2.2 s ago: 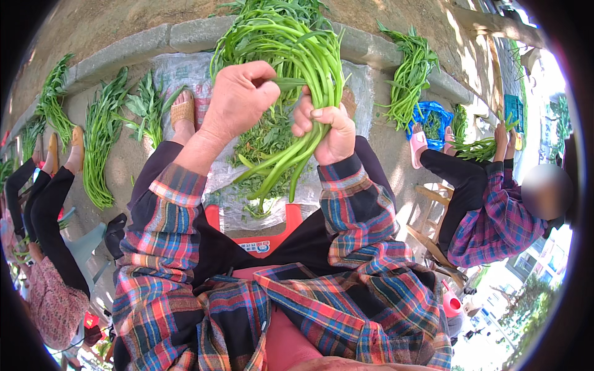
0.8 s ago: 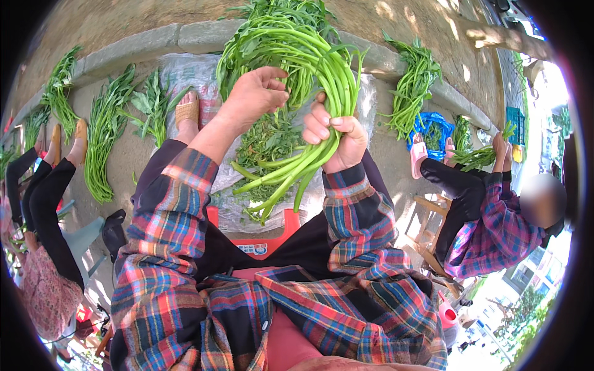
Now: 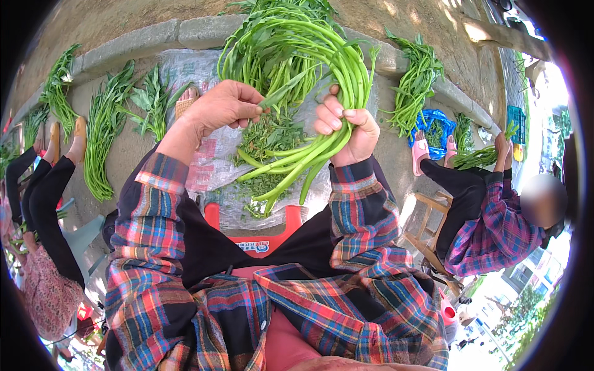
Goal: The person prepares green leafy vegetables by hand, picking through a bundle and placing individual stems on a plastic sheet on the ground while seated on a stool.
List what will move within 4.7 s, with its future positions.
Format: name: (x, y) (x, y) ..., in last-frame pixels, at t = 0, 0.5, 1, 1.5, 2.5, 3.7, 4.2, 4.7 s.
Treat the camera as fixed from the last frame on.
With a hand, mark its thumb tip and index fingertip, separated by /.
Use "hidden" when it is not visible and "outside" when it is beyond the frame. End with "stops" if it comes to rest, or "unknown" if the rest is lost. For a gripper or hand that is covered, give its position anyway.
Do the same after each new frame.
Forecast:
left hand: (262, 108)/(265, 110) (241, 106)/(247, 102) (240, 103)/(250, 101) (252, 109)/(255, 104) (226, 77)/(231, 77) (272, 91)/(274, 74) (271, 94)/(282, 87) (260, 97)/(263, 97)

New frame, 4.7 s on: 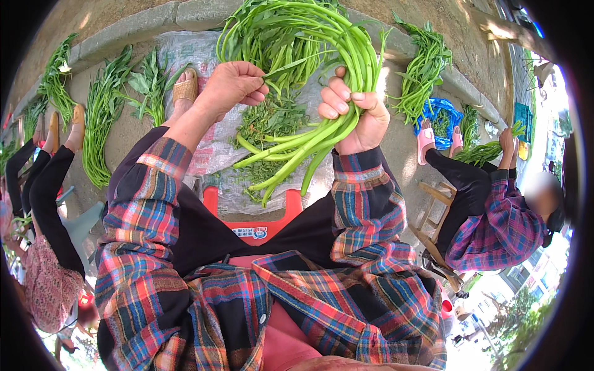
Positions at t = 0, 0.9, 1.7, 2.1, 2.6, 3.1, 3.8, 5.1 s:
bundle of water spinach: (355, 56) (355, 54) (355, 58) (356, 59) (358, 58) (333, 58) (255, 55) (277, 48)
left hand: (261, 77)/(264, 77) (268, 86)/(267, 69) (273, 71)/(275, 70) (265, 70)/(265, 72) (263, 79)/(260, 78) (285, 74)/(285, 84) (264, 75)/(267, 68) (281, 75)/(280, 55)
right hand: (359, 97)/(344, 69) (360, 97)/(344, 68) (359, 98)/(342, 71) (360, 99)/(343, 71) (363, 100)/(346, 71) (326, 107)/(320, 81) (259, 128)/(265, 87) (295, 91)/(302, 94)

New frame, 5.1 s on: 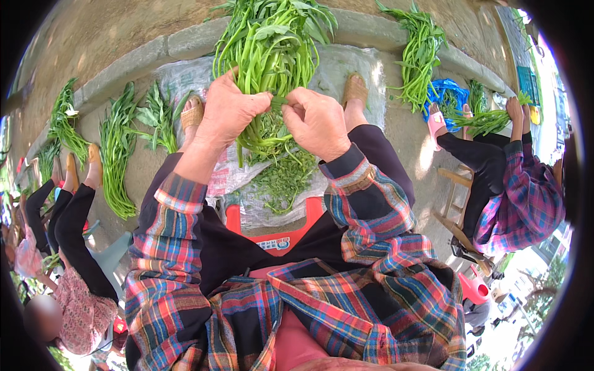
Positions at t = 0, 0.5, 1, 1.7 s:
left hand: (271, 95)/(267, 76) (266, 86)/(263, 75) (263, 86)/(262, 73) (273, 97)/(271, 82)
right hand: (288, 108)/(295, 109) (314, 83)/(314, 87) (289, 113)/(288, 102) (287, 111)/(291, 112)

